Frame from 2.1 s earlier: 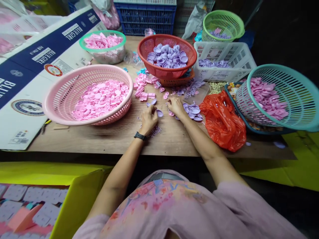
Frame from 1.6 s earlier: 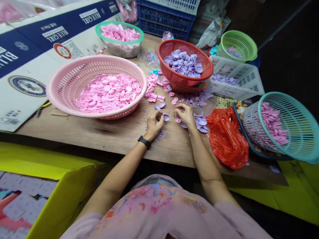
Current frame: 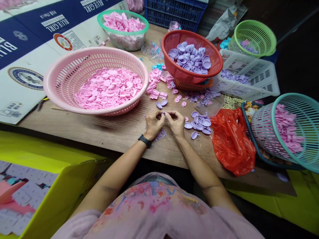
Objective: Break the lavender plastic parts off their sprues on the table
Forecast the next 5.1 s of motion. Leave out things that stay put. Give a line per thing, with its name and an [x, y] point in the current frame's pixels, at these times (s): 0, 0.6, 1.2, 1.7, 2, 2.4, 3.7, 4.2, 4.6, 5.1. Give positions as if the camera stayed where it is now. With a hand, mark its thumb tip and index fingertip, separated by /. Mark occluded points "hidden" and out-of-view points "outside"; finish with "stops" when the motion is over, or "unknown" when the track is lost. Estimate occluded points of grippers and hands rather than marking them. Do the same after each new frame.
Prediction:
lavender oval plastic piece: [163, 114] [165, 115] [181, 114] hidden hidden hidden hidden hidden hidden hidden
lavender oval plastic piece: [159, 106] [159, 106] [159, 106] [160, 106] [159, 109] [161, 112] [163, 112] stops
left hand: [163, 114]/[164, 114] [163, 116]/[165, 117] [168, 115]/[167, 113] [159, 103]/[158, 102] [157, 108]/[158, 108] [159, 112]/[160, 110] [163, 110]/[163, 110] [164, 110]/[164, 111] stops
right hand: [165, 112]/[165, 113] [166, 114]/[165, 115] [183, 110]/[180, 110] [189, 113]/[188, 114] [178, 115]/[178, 117] [178, 115]/[177, 117] [177, 109]/[176, 110] [166, 111]/[166, 113] stops

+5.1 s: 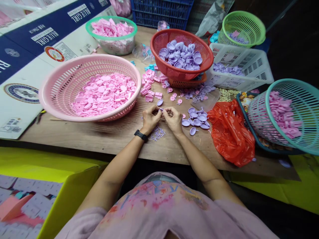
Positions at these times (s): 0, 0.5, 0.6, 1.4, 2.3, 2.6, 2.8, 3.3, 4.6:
lavender oval plastic piece: [161, 111] [162, 111] [162, 111] [172, 108] hidden hidden hidden hidden hidden
lavender oval plastic piece: [160, 102] [160, 102] [160, 102] [160, 102] [158, 110] [158, 112] [160, 113] stops
left hand: [162, 110]/[162, 112] [161, 112]/[162, 115] [161, 113]/[162, 115] [167, 112]/[167, 110] [156, 108]/[159, 107] [157, 107]/[157, 107] [160, 109]/[158, 109] [161, 111]/[160, 112] [161, 112]/[160, 112]
right hand: [162, 110]/[163, 112] [164, 111]/[163, 113] [164, 111]/[163, 114] [174, 106]/[173, 108] [183, 108]/[179, 106] [180, 108]/[177, 105] [177, 110]/[175, 110] [176, 112]/[174, 111] [176, 105]/[174, 106]

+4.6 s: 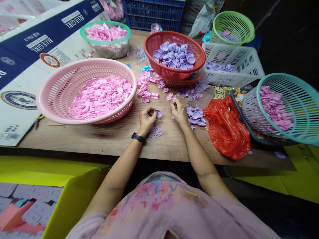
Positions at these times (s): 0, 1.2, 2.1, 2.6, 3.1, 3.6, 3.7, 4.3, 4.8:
lavender oval plastic piece: [159, 114] [158, 113] [157, 114] [156, 112] [158, 111] [159, 111] [157, 111] [194, 103] hidden
left hand: [158, 112]/[157, 111] [156, 111]/[156, 112] [157, 111]/[155, 115] [157, 112]/[156, 116] [158, 115]/[158, 119] [158, 111]/[158, 115] [157, 111]/[157, 115] [153, 109]/[154, 113] [149, 109]/[150, 110]
right hand: [172, 104]/[171, 105] [160, 109]/[162, 108] [157, 110]/[158, 112] [158, 111]/[159, 113] [159, 112]/[159, 113] [161, 106]/[159, 112] [159, 109]/[158, 112] [191, 103]/[188, 104] [198, 101]/[196, 103]

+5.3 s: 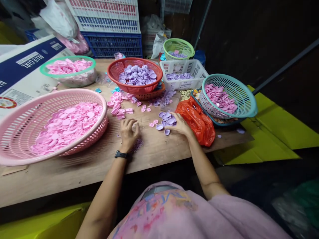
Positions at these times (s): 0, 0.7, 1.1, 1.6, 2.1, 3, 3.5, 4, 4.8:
handful of lavender pieces with hooks: [168, 119] [167, 118] [166, 117] [163, 117] [164, 118] [163, 118] [179, 73] [174, 75] hidden
left hand: [138, 124]/[138, 123] [161, 130]/[166, 126] [155, 129]/[159, 122] [153, 129]/[157, 124] [149, 126]/[151, 122] [151, 127]/[154, 126] [157, 120]/[157, 114] [162, 116]/[159, 114] [169, 120]/[168, 116]
right hand: [166, 126]/[169, 113] [165, 126]/[167, 116] [167, 124]/[167, 116] [161, 124]/[163, 116] [159, 125]/[163, 118] [162, 120]/[162, 118] [173, 68]/[174, 71] [173, 66]/[174, 68] [169, 125]/[168, 122]

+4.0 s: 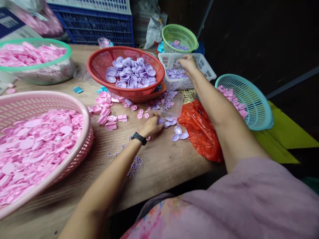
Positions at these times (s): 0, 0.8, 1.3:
left hand: [164, 124]/[160, 121] [172, 129]/[171, 124] [175, 128]/[173, 124]
right hand: [177, 61]/[179, 64] [173, 135]/[171, 131] [178, 126]/[175, 123]

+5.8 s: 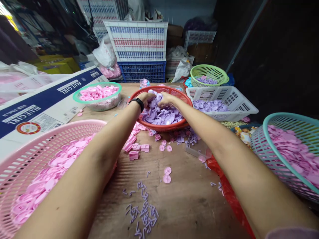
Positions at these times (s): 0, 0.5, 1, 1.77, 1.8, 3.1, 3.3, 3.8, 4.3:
heap of lavender plastic shells: [156, 101] [158, 98] [153, 180] [145, 189] stops
lavender oval plastic piece: hidden hidden hidden [152, 211] [152, 211] [152, 211] [146, 237] outside outside
right hand: [157, 108]/[158, 103] [159, 110]/[159, 96] unknown

